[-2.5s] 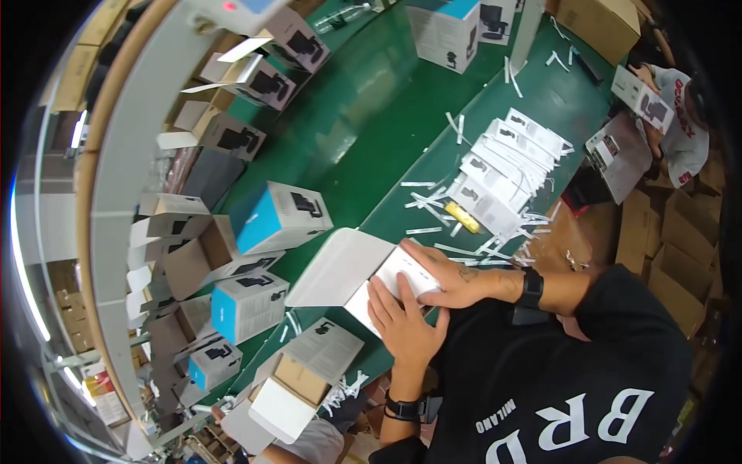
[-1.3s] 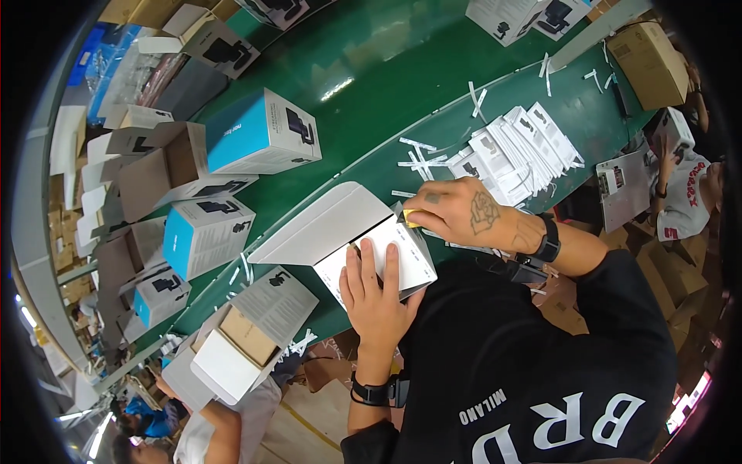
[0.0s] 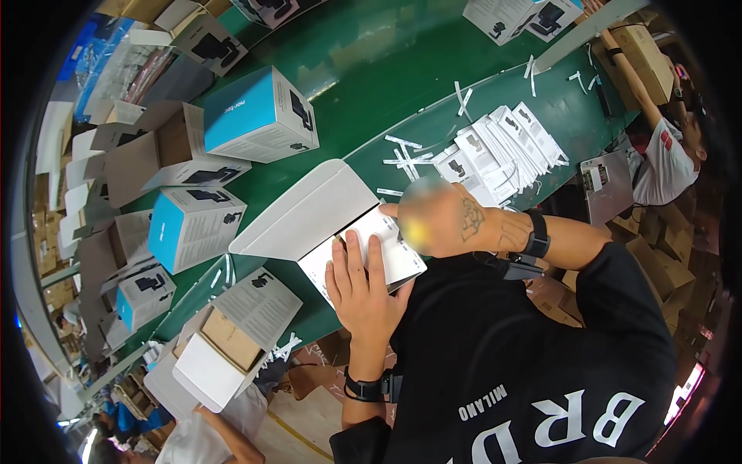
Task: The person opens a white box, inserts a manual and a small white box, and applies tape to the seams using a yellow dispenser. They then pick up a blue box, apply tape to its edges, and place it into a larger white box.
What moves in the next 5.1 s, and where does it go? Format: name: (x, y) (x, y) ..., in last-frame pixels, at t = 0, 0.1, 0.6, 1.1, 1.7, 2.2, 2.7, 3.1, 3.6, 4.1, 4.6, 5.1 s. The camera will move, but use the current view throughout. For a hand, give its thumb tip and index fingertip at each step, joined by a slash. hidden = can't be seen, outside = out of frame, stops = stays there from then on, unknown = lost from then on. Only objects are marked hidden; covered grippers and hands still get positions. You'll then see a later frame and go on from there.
white product box with blue lid: (359, 249) (359, 250) (351, 257) (361, 247) (372, 229) (365, 227) (355, 233) (369, 220) (339, 242) (341, 257) (356, 277) (357, 267)
yellow utility knife: (414, 232) (416, 227) (399, 225) (500, 147) (362, 234) (355, 243) (336, 268) (339, 273) (327, 282) (382, 161) (437, 306) (439, 289)
left hand: (409, 273)/(372, 238) (408, 273)/(372, 239) (402, 278)/(367, 245) (417, 264)/(389, 234) (426, 276)/(424, 256) (417, 281)/(414, 265) (407, 290)/(406, 274) (412, 294)/(413, 280) (389, 304)/(384, 277) (401, 302)/(394, 267) (372, 299)/(366, 267) (386, 299)/(371, 264)
right hand: (408, 238)/(386, 209) (407, 237)/(385, 214) (393, 230)/(378, 221) (483, 166)/(477, 135) (358, 245)/(344, 235) (349, 252)/(337, 239) (330, 277)/(314, 264) (334, 286)/(326, 268) (323, 288)/(322, 277) (349, 181)/(363, 118) (414, 328)/(408, 297) (439, 302)/(440, 310)

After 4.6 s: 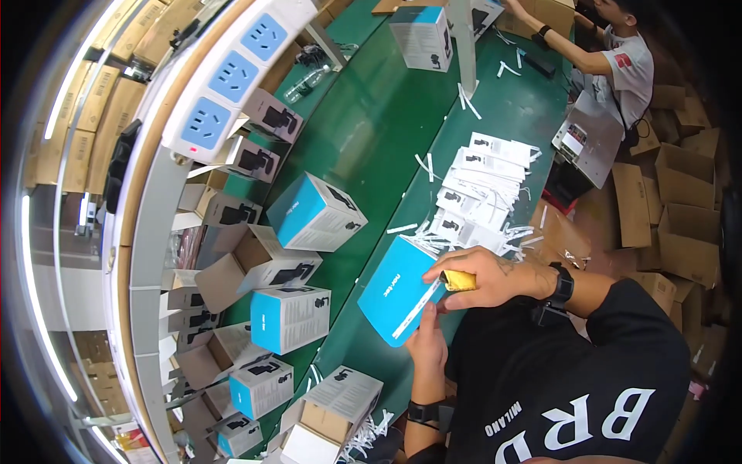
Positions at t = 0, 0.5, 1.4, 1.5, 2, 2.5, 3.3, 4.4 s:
white product box with blue lid: (402, 290) (408, 292) (401, 299) (400, 300) (398, 304) (396, 306) (392, 310) (388, 316)
yellow utility knife: (458, 280) (465, 275) (459, 281) (459, 283) (456, 288) (472, 286) (470, 315) (449, 295)
left hand: (426, 307)/(414, 289) (437, 305)/(418, 287) (428, 315)/(416, 293) (427, 316)/(415, 295) (426, 319)/(419, 298) (425, 321)/(420, 299) (419, 328)/(417, 306) (419, 330)/(412, 313)
right hand: (446, 298)/(434, 282) (464, 280)/(473, 289) (455, 292)/(463, 299) (453, 292)/(463, 301) (448, 296)/(457, 305) (457, 294)/(457, 294) (441, 304)/(446, 317) (431, 314)/(435, 302)

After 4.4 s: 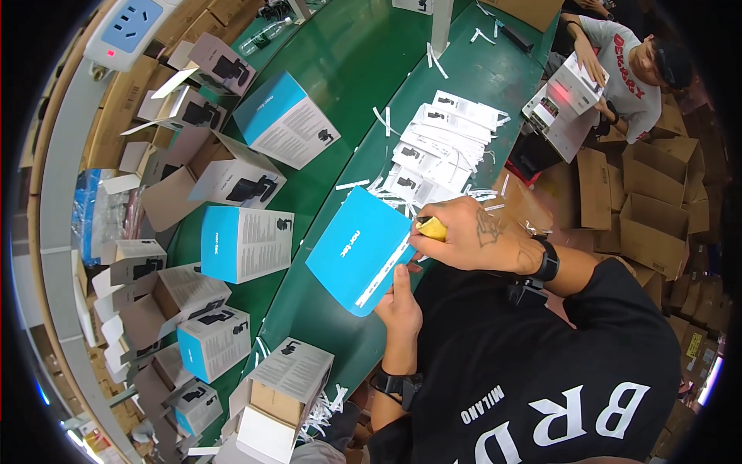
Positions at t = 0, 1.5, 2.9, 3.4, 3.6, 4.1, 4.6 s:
white product box with blue lid: (362, 252) (363, 263) (344, 278) (344, 283) (339, 276) (358, 277) (350, 289)
yellow utility knife: (431, 229) (425, 178) (395, 236) stops
left hand: (398, 267)/(389, 248) (366, 314)/(328, 290) (355, 330)/(337, 317) (378, 304)/(346, 279) (375, 304)/(342, 277) (368, 307)/(323, 270) (358, 335)/(329, 292)
right hand: (418, 244)/(421, 231) (416, 186)/(421, 166) (403, 281)/(362, 280) (389, 303)/(351, 283) (384, 300)/(349, 281) (387, 290)/(339, 273) (386, 284)/(336, 278)

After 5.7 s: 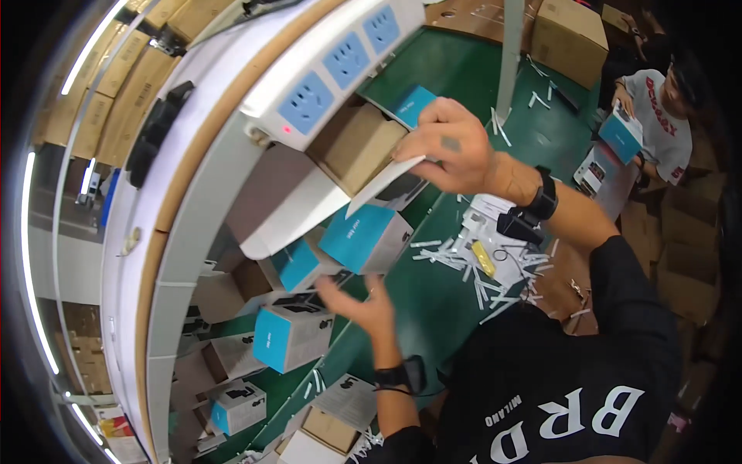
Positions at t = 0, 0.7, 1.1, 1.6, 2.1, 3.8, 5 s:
white product box with blue lid: (348, 157) (408, 344) (416, 357) (419, 337) (420, 339) (413, 342) (416, 347)
white manual in plastic sleeve: (492, 249) (492, 249) (497, 258) (505, 262) (505, 272) (471, 349) (386, 391)
left hand: (374, 273)/(325, 272) (391, 396)/(367, 368) (419, 401)/(391, 393) (408, 382)/(395, 376) (409, 384)/(393, 379) (444, 401)/(431, 385) (412, 413)/(374, 399)
right hand: (406, 161)/(400, 154) (429, 402)/(428, 400) (501, 265)/(505, 254) (508, 279)/(510, 263) (508, 287)/(512, 268) (504, 342)/(489, 336) (423, 395)/(384, 363)

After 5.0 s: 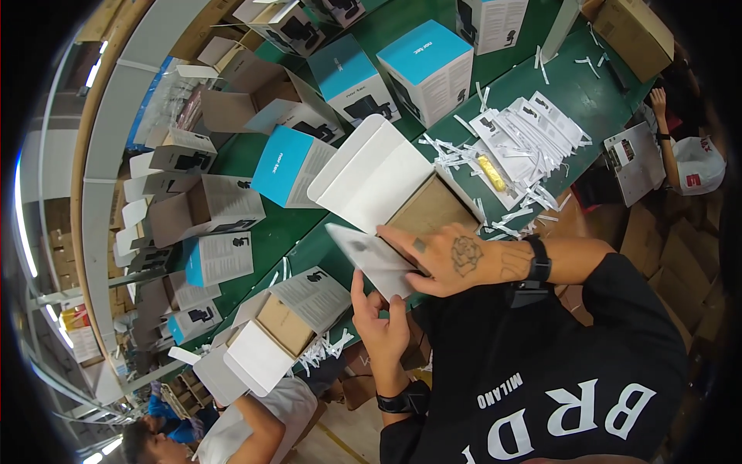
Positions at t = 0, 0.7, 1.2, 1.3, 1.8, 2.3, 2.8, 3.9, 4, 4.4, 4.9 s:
white product box with blue lid: (420, 215) (413, 222) (414, 228) (416, 232) (411, 234) (407, 243) hidden (401, 253) (401, 254) stops
yellow utility knife: (492, 174) (492, 174) (479, 171) (474, 177) (449, 207) (450, 208) (446, 210) (449, 238) (454, 245) (452, 258) (434, 228)
left hand: (394, 295)/(356, 270) (438, 277)/(399, 234) (446, 268)/(413, 229) (445, 268)/(412, 229) (443, 269)/(411, 229) (443, 274)/(412, 241) unknown
right hand: (412, 275)/(381, 223) (434, 229)/(433, 174) (486, 191)/(488, 175) (485, 188)/(487, 178) (454, 208)/(449, 201) (449, 210)/(441, 202) (451, 219)/(441, 207) (447, 244)/(422, 228) (448, 246)/(423, 229) (441, 250)/(427, 240) (431, 235)/(429, 225)

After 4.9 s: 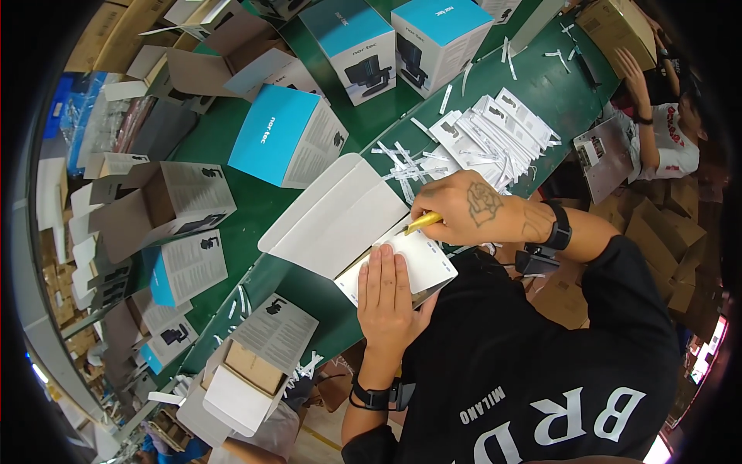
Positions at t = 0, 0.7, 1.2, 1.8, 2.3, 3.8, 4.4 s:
white product box with blue lid: (391, 255) (394, 251) (394, 258) (391, 260) (387, 262) (387, 274) (387, 278)
yellow utility knife: (424, 220) (433, 204) (411, 224) (438, 209) (439, 225) (431, 261) (406, 246)
right hand: (427, 226)/(424, 216) (434, 222)/(429, 206) (429, 230)/(424, 206) (442, 219)/(441, 206) (439, 236)/(437, 222) (460, 255)/(437, 248) (419, 250)/(415, 234)

